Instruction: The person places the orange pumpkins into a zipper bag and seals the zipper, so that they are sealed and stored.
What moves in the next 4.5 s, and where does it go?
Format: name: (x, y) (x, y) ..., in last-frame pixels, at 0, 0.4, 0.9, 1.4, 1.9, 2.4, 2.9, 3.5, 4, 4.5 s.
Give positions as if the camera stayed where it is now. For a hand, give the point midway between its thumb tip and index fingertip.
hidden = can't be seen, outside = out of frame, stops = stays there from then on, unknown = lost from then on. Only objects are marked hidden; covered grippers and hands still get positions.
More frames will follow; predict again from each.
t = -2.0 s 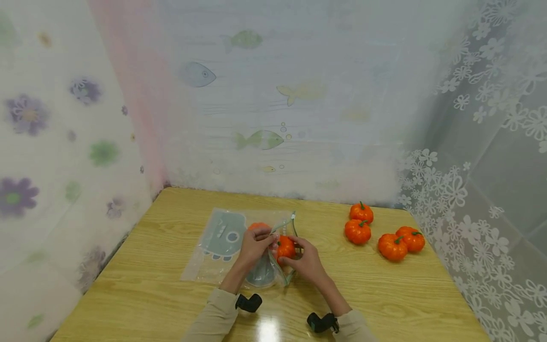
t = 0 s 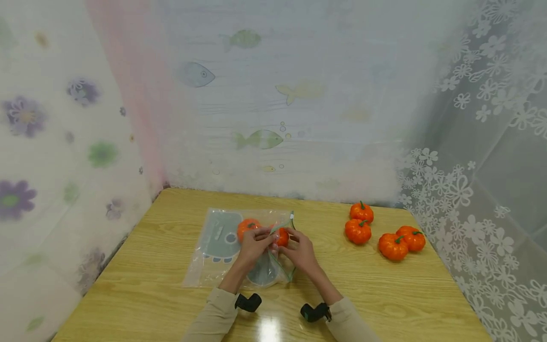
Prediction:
orange pumpkin: (358, 231) (358, 231) (358, 231) (358, 231) (358, 230) (357, 230) (354, 231) (347, 234) (336, 240) (322, 244)
right hand: (279, 237) (298, 238) (331, 237) (361, 234) (361, 230) (359, 228) (355, 229) (347, 232) (337, 238) (324, 241)

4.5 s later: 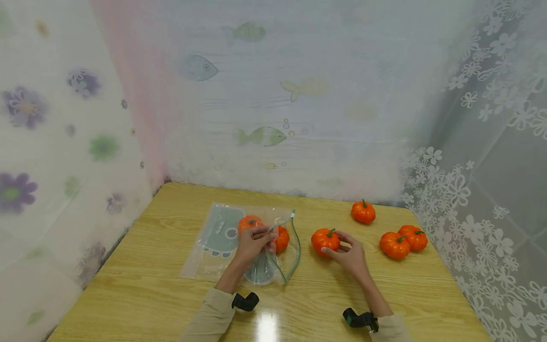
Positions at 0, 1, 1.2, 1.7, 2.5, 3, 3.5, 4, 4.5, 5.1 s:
orange pumpkin: (250, 227) (250, 227) (250, 227) (243, 227) (238, 226) (235, 227) (234, 227) (233, 227) (232, 227) (225, 228)
orange pumpkin: (325, 242) (297, 253) (294, 251) (289, 243) (286, 241) (284, 239) (281, 239) (282, 238) (283, 235) (278, 233)
right hand: (326, 239) (299, 252) (295, 249) (289, 242) (287, 240) (282, 238) (278, 239) (279, 236) (280, 232) (277, 231)

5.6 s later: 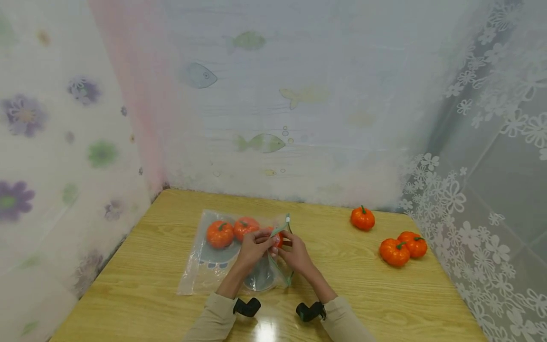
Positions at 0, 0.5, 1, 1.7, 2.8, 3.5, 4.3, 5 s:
orange pumpkin: (394, 252) (394, 252) (394, 252) (394, 252) (395, 252) (392, 251) (355, 251) (312, 261)
right hand: (272, 239) (280, 240) (295, 247) (333, 258) (400, 254) (393, 248) (357, 249) (315, 259)

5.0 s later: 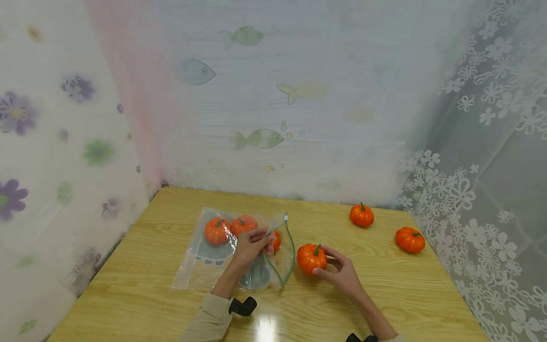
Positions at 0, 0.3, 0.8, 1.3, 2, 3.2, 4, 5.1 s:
orange pumpkin: (311, 259) (296, 264) (286, 265) (281, 265) (278, 260) (269, 264) (266, 277) (265, 278)
right hand: (314, 257) (301, 261) (291, 260) (282, 260) (278, 256) (271, 259) (268, 268) (293, 252)

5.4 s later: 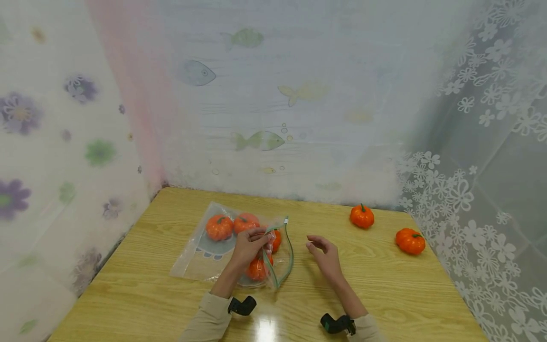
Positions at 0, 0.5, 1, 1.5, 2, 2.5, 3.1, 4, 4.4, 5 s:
orange pumpkin: (362, 217) (362, 217) (362, 217) (362, 217) (363, 218) (360, 217) (359, 218) (350, 222) (338, 227) (320, 237)
right hand: (305, 240) (336, 232) (362, 225) (367, 220) (367, 218) (365, 215) (361, 217) (351, 220) (340, 225) (323, 235)

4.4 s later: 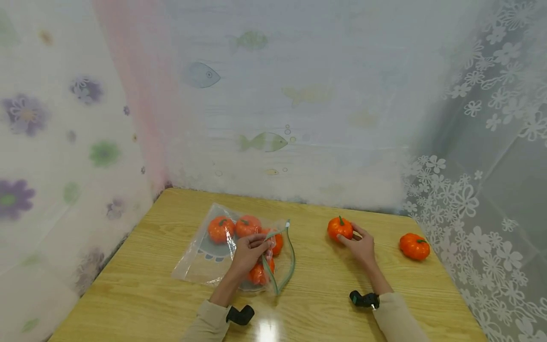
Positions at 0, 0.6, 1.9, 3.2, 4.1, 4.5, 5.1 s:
orange pumpkin: (340, 230) (322, 240) (286, 272) (267, 267) stops
right hand: (342, 228) (324, 239) (287, 266) (268, 261) (280, 259) (300, 255) (331, 256)

